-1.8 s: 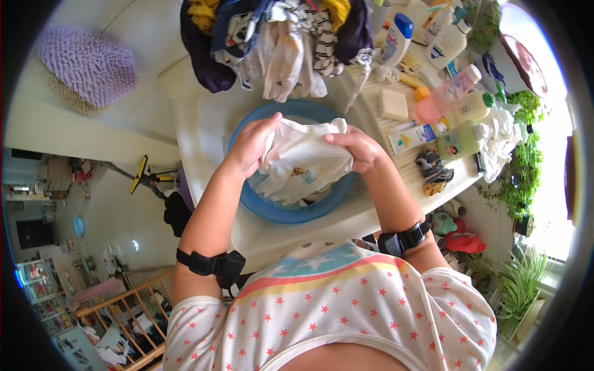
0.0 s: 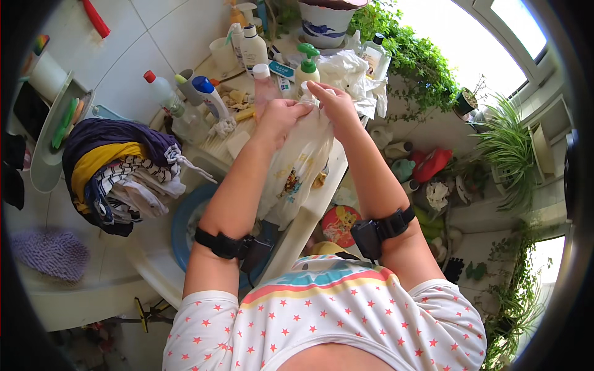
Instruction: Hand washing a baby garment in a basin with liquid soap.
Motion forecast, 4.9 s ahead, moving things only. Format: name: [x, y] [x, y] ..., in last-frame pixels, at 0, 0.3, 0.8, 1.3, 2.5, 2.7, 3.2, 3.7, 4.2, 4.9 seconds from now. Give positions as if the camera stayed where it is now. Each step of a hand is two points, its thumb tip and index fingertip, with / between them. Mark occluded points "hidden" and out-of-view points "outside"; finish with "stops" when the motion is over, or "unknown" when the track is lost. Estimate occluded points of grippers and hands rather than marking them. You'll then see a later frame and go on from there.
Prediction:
white baby garment with cartoon print: [299, 162] [298, 162] [297, 159] [297, 158] [297, 162] [296, 160] [296, 160] [295, 161] [294, 157] [223, 215]
left hand: [311, 105]/[312, 109] [309, 103]/[312, 107] [297, 97]/[308, 103] [297, 98]/[306, 103] [293, 99]/[303, 104] [290, 100]/[299, 105] [291, 99]/[300, 103] [288, 99]/[302, 102] [279, 96]/[298, 100] [189, 186]/[199, 184]
right hand: [311, 84]/[310, 87] [308, 86]/[303, 86] [308, 86]/[307, 87] [308, 89]/[307, 90] [309, 87]/[310, 93] [308, 87]/[307, 94] [309, 88]/[306, 90] [307, 86]/[306, 84] [327, 81]/[323, 87] [207, 168]/[192, 184]

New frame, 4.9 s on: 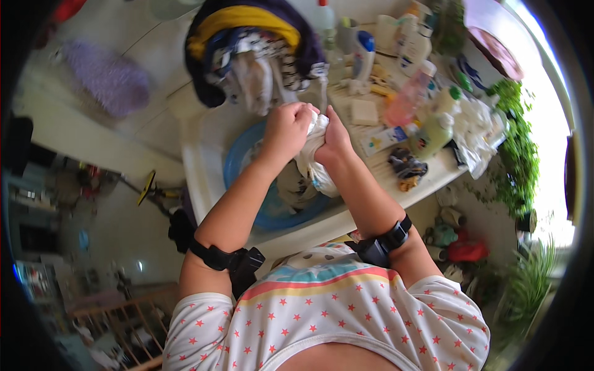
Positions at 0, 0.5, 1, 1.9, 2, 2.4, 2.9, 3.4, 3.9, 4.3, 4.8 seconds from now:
white baby garment with cartoon print: [314, 153] [234, 149] [254, 159] [272, 176] [272, 174] [248, 172] [269, 174] [242, 171] [243, 168] [243, 170] [270, 173]
left hand: [308, 107]/[314, 113] [197, 124]/[209, 124] [227, 133]/[222, 148] [266, 137]/[265, 143] [269, 139]/[267, 144] [285, 143]/[281, 146] [264, 134]/[263, 141] [276, 142]/[274, 146] [280, 137]/[276, 144] [283, 140]/[281, 144] [265, 134]/[264, 136]
right hand: [327, 106]/[305, 109] [248, 104]/[225, 116] [271, 117]/[269, 133] [270, 135]/[256, 147] [268, 132]/[257, 144] [271, 134]/[258, 140] [265, 139]/[256, 146] [262, 135]/[250, 140] [266, 132]/[262, 139] [270, 136]/[258, 142] [263, 138]/[249, 146]

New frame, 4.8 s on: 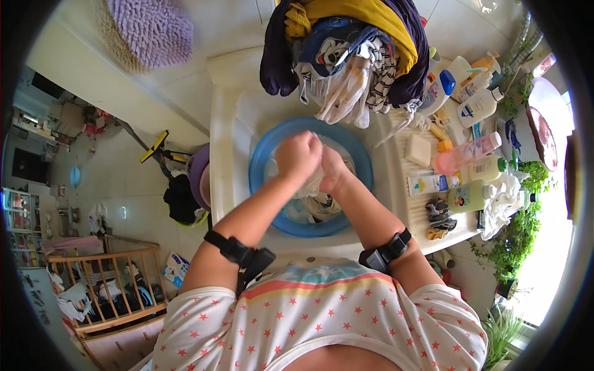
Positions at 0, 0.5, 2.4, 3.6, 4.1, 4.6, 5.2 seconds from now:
white baby garment with cartoon print: [312, 182] [286, 169] [306, 181] [310, 170] stops
left hand: [321, 139]/[318, 140] [338, 148]/[329, 152] [330, 135]/[322, 145] [279, 174]/[285, 163] [282, 166]/[278, 166] [273, 152]/[285, 144] [281, 162]/[295, 143]
right hand: [313, 140]/[296, 144] [322, 141]/[315, 146] [320, 140]/[308, 143] [332, 136]/[326, 137] [333, 134]/[327, 135] [328, 171]/[323, 157] [331, 152]/[332, 149]

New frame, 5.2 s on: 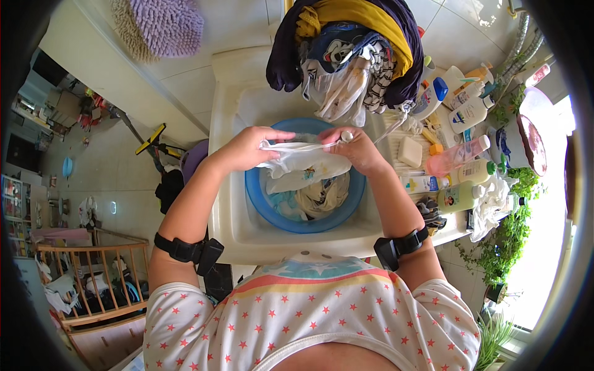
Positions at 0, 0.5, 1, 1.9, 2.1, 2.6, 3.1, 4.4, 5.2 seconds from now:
white baby garment with cartoon print: [303, 164] [310, 165] [297, 182] [280, 165] [298, 182] [298, 185] [298, 180] [294, 165] [295, 154]
left hand: [277, 156]/[291, 139] [314, 148]/[304, 149] [303, 132]/[299, 138] [324, 135]/[313, 144] [317, 125]/[308, 138] [313, 126]/[307, 141] [315, 128]/[307, 141] [296, 118]/[289, 136] [266, 114]/[269, 128]
right hand: [325, 147]/[326, 145] [314, 122]/[308, 134] [301, 129]/[288, 132] [314, 131]/[297, 123] [310, 131]/[296, 133] [308, 128]/[294, 132] [314, 129]/[303, 131] [308, 121]/[294, 134] [317, 149]/[314, 130]

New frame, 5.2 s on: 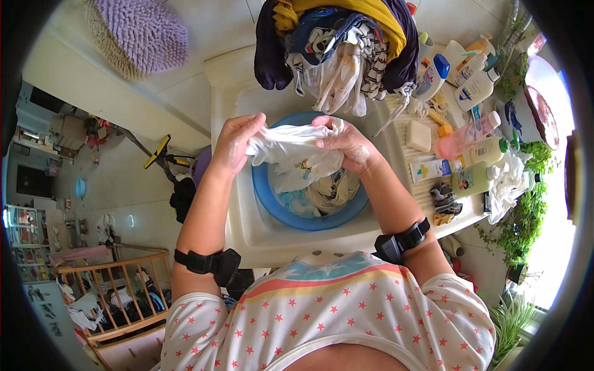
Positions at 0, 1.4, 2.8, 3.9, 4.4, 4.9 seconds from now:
white baby garment with cartoon print: [297, 153] [299, 153] [300, 156] [297, 157] [298, 161] [301, 140]
left hand: [261, 116]/[267, 129] [273, 141]/[275, 134] [287, 145]/[286, 136] [279, 118]/[280, 120] [286, 120]/[284, 122] [326, 137]/[315, 145]
right hand: [319, 145]/[315, 126] [317, 139]/[309, 117] [310, 124]/[301, 124] [303, 147]/[297, 132] [301, 148]/[297, 142] [303, 117]/[297, 129]

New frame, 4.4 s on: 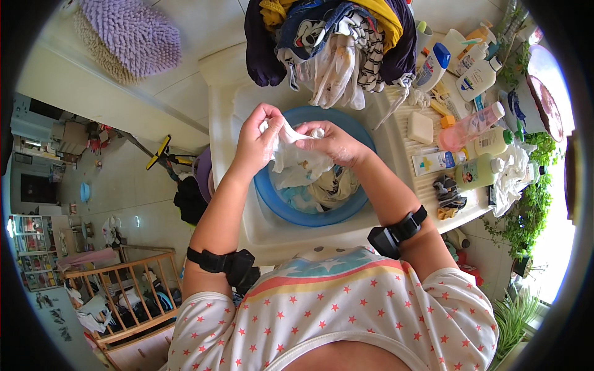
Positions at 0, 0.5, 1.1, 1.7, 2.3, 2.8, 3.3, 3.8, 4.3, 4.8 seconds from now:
white baby garment with cartoon print: [297, 158] [300, 136] [300, 180] [299, 174] [296, 146] [301, 175] [292, 166] [296, 169] [301, 179] [294, 149]
left hand: [282, 116]/[281, 119] [325, 132]/[314, 140] [310, 111]/[303, 126] [312, 116]/[304, 126] [280, 97]/[279, 117] [306, 107]/[297, 124] [303, 100]/[293, 117] [315, 107]/[302, 122] [318, 110]/[305, 126] [262, 91]/[263, 119]
right hand: [299, 144]/[295, 138] [301, 112]/[296, 125] [311, 120]/[293, 124] [303, 121]/[290, 126] [310, 112]/[297, 122] [301, 118]/[288, 126] [294, 118]/[280, 126] [297, 120]/[286, 129] [300, 117]/[286, 126] [303, 113]/[293, 128]

